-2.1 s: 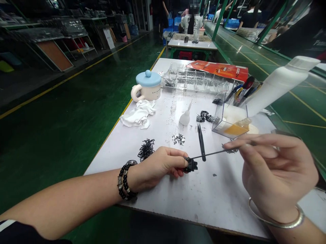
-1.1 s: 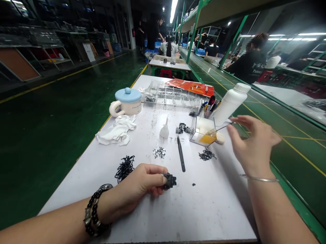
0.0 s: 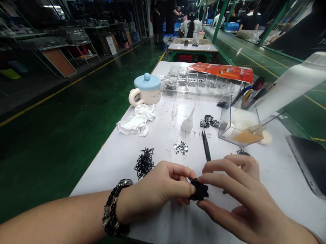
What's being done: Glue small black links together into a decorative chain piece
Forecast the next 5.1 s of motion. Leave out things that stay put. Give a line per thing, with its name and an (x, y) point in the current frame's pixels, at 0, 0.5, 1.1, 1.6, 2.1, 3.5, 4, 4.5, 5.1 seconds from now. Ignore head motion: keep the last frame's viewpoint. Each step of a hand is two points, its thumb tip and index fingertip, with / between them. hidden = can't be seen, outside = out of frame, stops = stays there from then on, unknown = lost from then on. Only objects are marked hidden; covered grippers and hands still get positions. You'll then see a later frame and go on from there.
black plastic link assembly: (199, 190) (199, 182) (196, 181) (195, 178) (194, 178) (172, 167) (325, 157) hidden hidden
right hand: (204, 196)/(202, 181) (204, 193)/(202, 183) (205, 196)/(205, 189) (204, 193)/(206, 187) (205, 194)/(205, 184) (207, 197)/(213, 178) outside (247, 202)/(241, 190) (212, 132)/(211, 133)

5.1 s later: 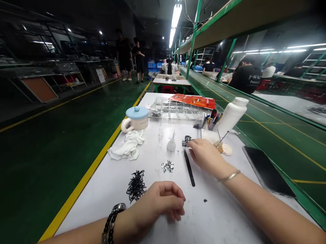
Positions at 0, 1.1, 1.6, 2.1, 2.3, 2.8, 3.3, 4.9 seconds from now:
black and silver link assembly: (186, 142) hidden hidden (178, 180) (175, 179) (178, 188) (179, 188) (183, 193)
small white glue bottle with nozzle: (172, 144) (172, 144) (172, 144) (172, 144) (172, 144) (174, 145) (210, 149) (217, 180)
right hand: (190, 150)/(190, 151) (195, 129)/(201, 139) unknown

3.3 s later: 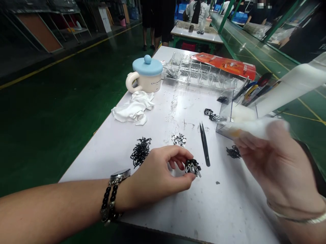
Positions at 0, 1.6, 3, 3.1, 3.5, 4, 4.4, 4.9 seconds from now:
black and silver link assembly: (193, 167) (196, 173) (195, 174) (195, 176) (195, 191) (196, 198) (197, 205) (199, 214)
small white glue bottle with nozzle: (255, 129) (269, 177) (245, 131) (245, 129) (192, 111) stops
left hand: (194, 177)/(193, 161) (196, 183)/(196, 167) (196, 185)/(195, 170) (195, 186)/(195, 171) (193, 194)/(199, 187) unknown
right hand: (265, 120)/(259, 136) (258, 171)/(258, 174) unknown

